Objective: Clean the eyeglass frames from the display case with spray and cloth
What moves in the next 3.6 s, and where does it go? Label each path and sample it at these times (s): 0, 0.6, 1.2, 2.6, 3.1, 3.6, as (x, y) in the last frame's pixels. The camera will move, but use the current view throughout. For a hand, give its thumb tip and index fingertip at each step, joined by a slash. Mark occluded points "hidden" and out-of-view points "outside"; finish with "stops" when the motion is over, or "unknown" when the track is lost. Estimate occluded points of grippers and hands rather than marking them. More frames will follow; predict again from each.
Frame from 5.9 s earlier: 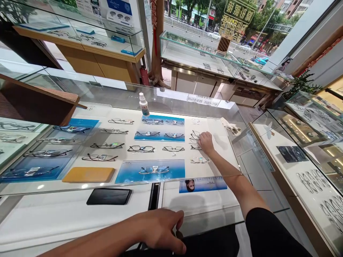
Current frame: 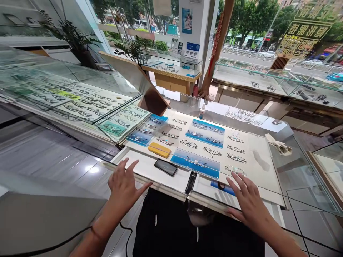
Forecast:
white display drawer holding a phone: (153, 173) (156, 169) (157, 165) (148, 167) stops
left hand: (151, 178)/(139, 161) (159, 168)/(137, 159) (165, 158)/(145, 150) unknown
right hand: (227, 204)/(227, 179) (232, 188)/(242, 164) (233, 179)/(240, 163) unknown

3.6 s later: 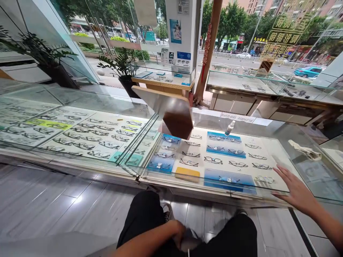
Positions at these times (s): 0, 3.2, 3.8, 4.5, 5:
wooden tabletop mirror: (170, 111) (100, 101) stops
white display drawer holding a phone: (185, 191) (185, 191) (185, 191) (185, 191) (176, 185)
right hand: (272, 191)/(274, 168) (130, 121)/(135, 120) unknown

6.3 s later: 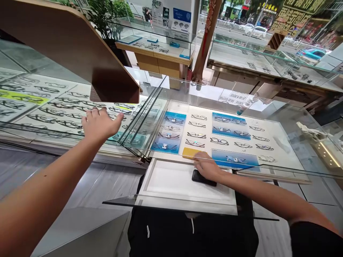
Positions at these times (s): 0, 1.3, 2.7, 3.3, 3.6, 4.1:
bunch of two dark-framed eyeglasses: (196, 139) (192, 137) (205, 119) (203, 126) stops
right hand: (196, 161)/(193, 160) (198, 138)/(194, 135) (216, 121)/(211, 118) (211, 130)/(209, 126) (211, 130)/(209, 126) (213, 131)/(212, 132)

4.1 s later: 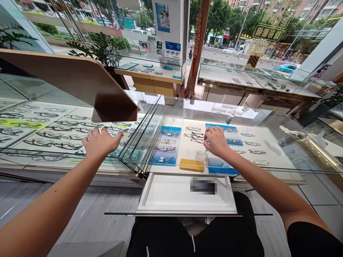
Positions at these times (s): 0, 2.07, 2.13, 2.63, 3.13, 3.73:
bunch of two thin-framed eyeglasses: (191, 131) hidden hidden (178, 147) (174, 190) (196, 120)

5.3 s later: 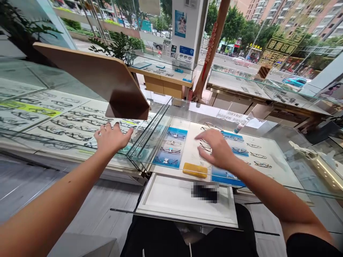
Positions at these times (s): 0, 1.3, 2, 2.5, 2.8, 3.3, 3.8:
bunch of two reddish-framed eyeglasses: (168, 156) (168, 156) (172, 155) (172, 156) (173, 162) (186, 204) (189, 137)
left hand: (132, 128)/(117, 124) (166, 161)/(175, 151) (167, 158)/(167, 158) (167, 158)/(167, 159) (169, 166)/(168, 166) (179, 205)/(178, 208) (186, 138)/(184, 137)
right hand: (200, 149)/(195, 142) (243, 163)/(242, 160) stops

